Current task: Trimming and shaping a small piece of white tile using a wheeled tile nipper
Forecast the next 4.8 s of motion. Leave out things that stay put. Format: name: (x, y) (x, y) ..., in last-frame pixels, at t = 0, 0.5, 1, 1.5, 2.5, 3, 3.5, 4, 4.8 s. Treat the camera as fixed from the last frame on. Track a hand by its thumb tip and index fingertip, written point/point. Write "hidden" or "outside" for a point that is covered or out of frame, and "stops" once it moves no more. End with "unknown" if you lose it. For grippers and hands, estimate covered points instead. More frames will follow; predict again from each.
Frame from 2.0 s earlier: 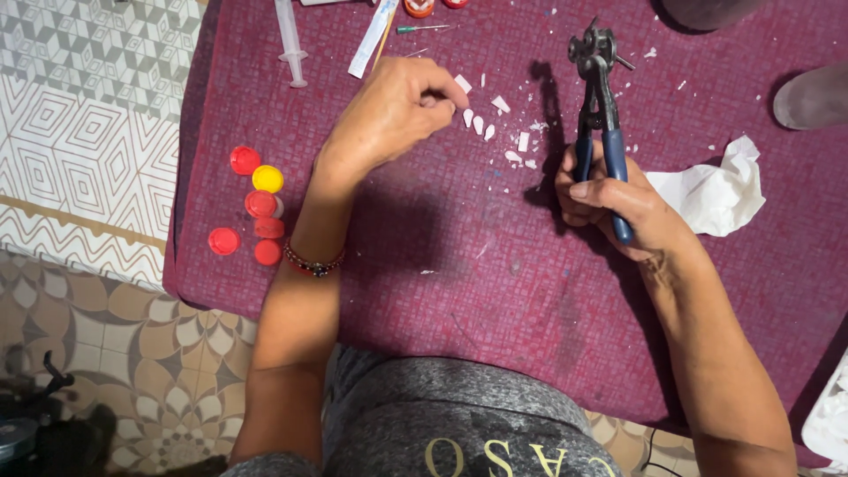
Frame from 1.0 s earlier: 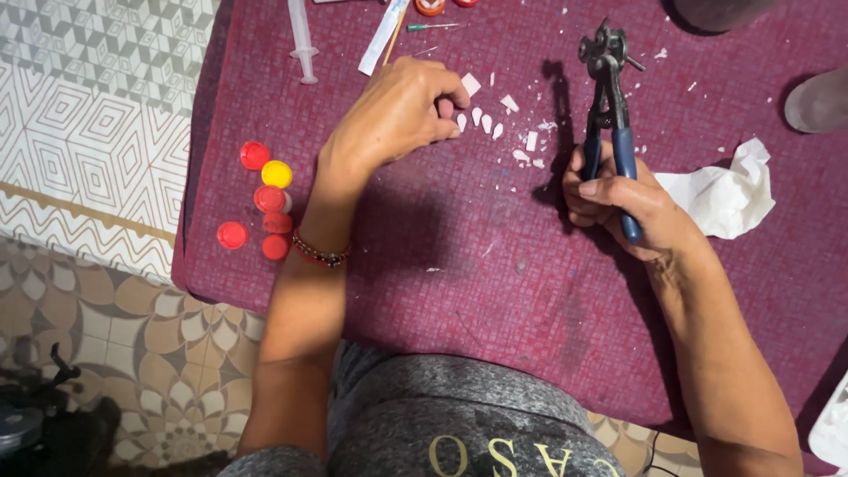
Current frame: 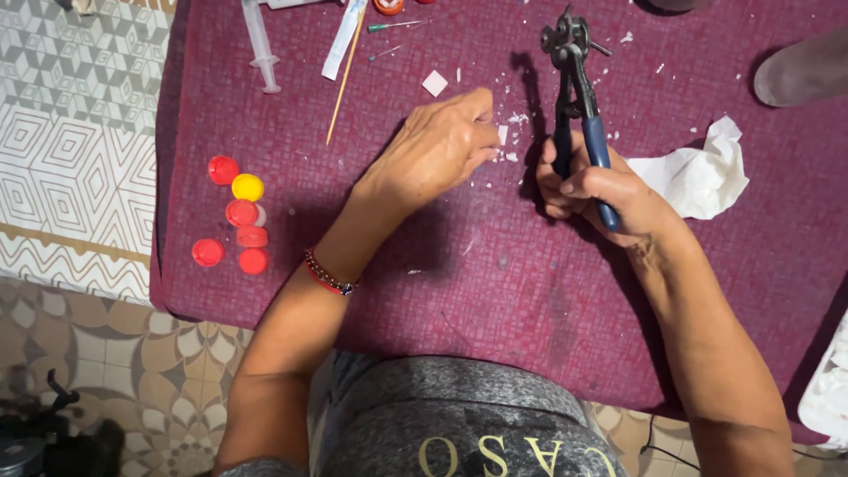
wheeled tile nipper with blue handles: (578, 109) (580, 107) (578, 108) (577, 108) (577, 108) (574, 110) (578, 108) (566, 118) (525, 155)
small angular white tile piece: (478, 98) (478, 98) (478, 98) (478, 98) (478, 98) (482, 96) (439, 60) (461, 71) (483, 103)
petal-shaped white tile piece: (493, 155) (417, 103) (417, 116) (420, 116) hidden hidden hidden hidden hidden
left hand: (490, 153)/(482, 155) (417, 106)/(412, 105) (378, 101)/(409, 105) (413, 118)/(414, 112) (451, 93)/(464, 87) (478, 85)/(471, 95) (451, 66)/(451, 46) (469, 77)/(466, 69) (486, 104)/(481, 85)
right hand: (561, 197)/(541, 156) (575, 195)/(549, 162) (575, 196)/(549, 163) (575, 196)/(550, 162) (574, 198)/(548, 166) (570, 200)/(547, 164) (573, 196)/(550, 164) (574, 204)/(543, 172) (534, 240)/(502, 203)

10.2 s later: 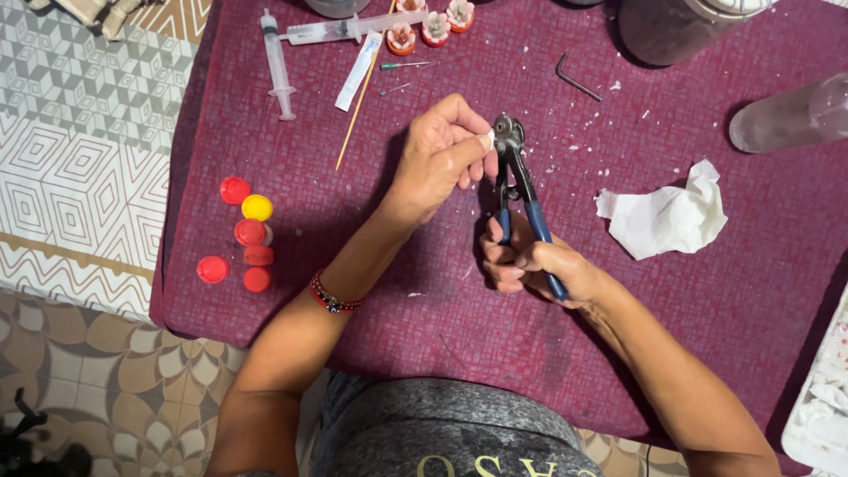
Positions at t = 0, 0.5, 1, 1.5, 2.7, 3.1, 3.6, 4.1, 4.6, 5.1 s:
wheeled tile nipper with blue handles: (517, 192) (532, 179) (542, 176) (528, 189) (543, 176) (536, 185) (529, 194) stops
small angular white tile piece: (489, 136) (490, 123) (481, 116) (484, 126) (475, 121) (474, 137) (479, 142) stops
left hand: (489, 141)/(490, 128) (491, 130)/(501, 107) (480, 113)/(482, 113) (487, 135)/(481, 116) (479, 130)/(479, 125) (472, 137)/(477, 125) (476, 143)/(479, 130) stops
right hand: (518, 271)/(489, 235) (533, 253)/(507, 221) (548, 253)/(521, 221) (536, 265)/(504, 232) (553, 247)/(533, 219) (549, 254)/(523, 231) (554, 264)/(516, 239) (550, 272)/(513, 245) (548, 269)/(518, 246) (542, 266)/(523, 247)

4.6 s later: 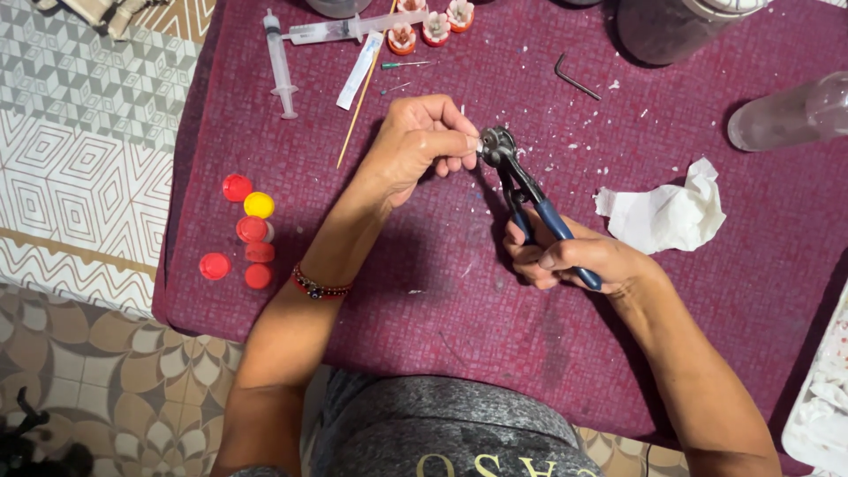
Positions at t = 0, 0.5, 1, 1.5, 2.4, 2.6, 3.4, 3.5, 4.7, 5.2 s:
wheeled tile nipper with blue handles: (526, 196) (526, 193) (543, 185) (534, 186) (526, 192) (525, 193) (527, 190) (525, 193) (537, 181) (541, 177)
small angular white tile piece: (478, 144) (476, 142) (472, 140) (477, 130) (476, 133) (477, 132) (480, 133) (480, 135) (470, 126) (473, 135)
left hand: (474, 144)/(476, 133) (471, 143)/(474, 132) (474, 141)/(472, 131) (479, 140)/(475, 109) (478, 137)/(475, 120) (478, 139)/(475, 123) (481, 138)/(479, 121) (482, 138)/(480, 121) (467, 139)/(483, 121) (467, 139)/(471, 120)
right hand: (547, 267)/(517, 244) (540, 263)/(522, 244) (568, 263)/(521, 231) (551, 261)/(520, 232) (545, 265)/(507, 240) (543, 265)/(508, 241) (540, 257)/(512, 235) (540, 260)/(506, 237) (554, 246)/(517, 227) (554, 247)/(520, 223)

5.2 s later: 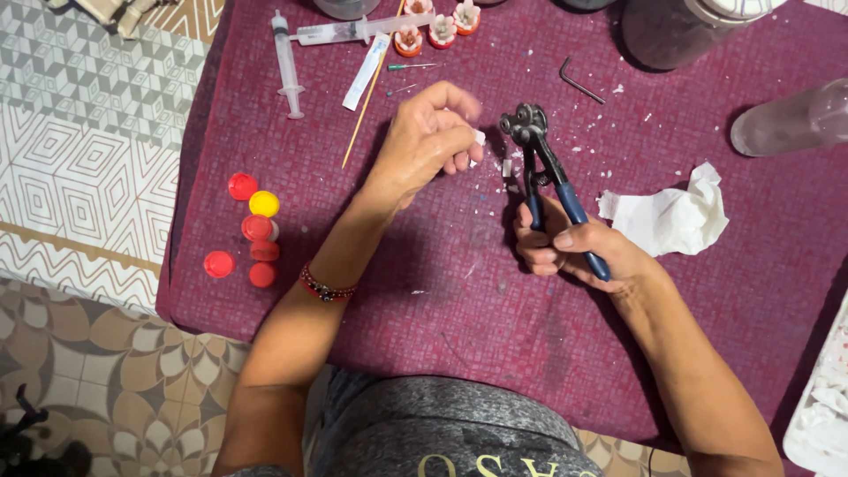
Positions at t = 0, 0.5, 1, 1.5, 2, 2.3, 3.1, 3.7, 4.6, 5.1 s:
wheeled tile nipper with blue handles: (546, 179) (546, 179) (542, 183) (532, 190) stops
small angular white tile piece: (478, 136) (476, 119) (490, 123) (493, 130) (491, 132) stops
left hand: (472, 140)/(477, 122) (480, 129)/(488, 115) (491, 131)/(492, 105) (496, 135)/(492, 122) (495, 136)/(493, 124) (496, 136)/(492, 125) (494, 140)/(492, 122) (493, 139)/(491, 128) stops
right hand: (558, 248)/(524, 224) (556, 251)/(519, 224) (554, 254)/(515, 228) (540, 258)/(508, 234) (537, 258)/(510, 234) (532, 253)/(510, 234) (555, 257)/(513, 234) (545, 262)/(517, 238) (554, 266)/(517, 239) (545, 266)/(515, 239)

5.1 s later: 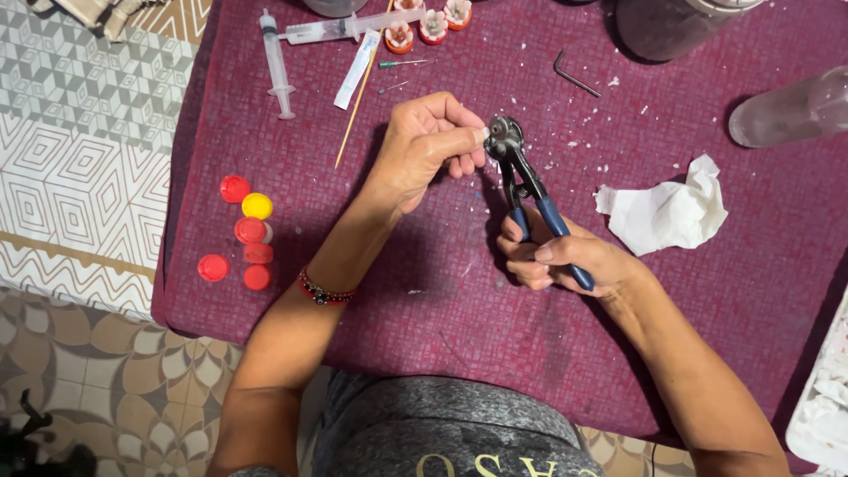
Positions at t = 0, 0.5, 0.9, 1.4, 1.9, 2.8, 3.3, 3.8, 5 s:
wheeled tile nipper with blue handles: (527, 191) (537, 176) (540, 173) (539, 173) (544, 170) (527, 187) stops
small angular white tile piece: (485, 134) (491, 121) (488, 113) (481, 116) (472, 112) (485, 131) stops
left hand: (482, 137)/(486, 125) (490, 136)/(499, 103) (474, 132)/(496, 96) (480, 109)/(476, 111) (465, 111)/(477, 98) (484, 134)/(485, 119) stops
right hand: (541, 263)/(510, 236) (565, 243)/(514, 224) (566, 238)/(513, 220) (560, 235)/(524, 224) (567, 238)/(519, 215) (543, 262)/(505, 232) (529, 253)/(511, 238) (536, 256)/(505, 236) (524, 247)/(510, 239)

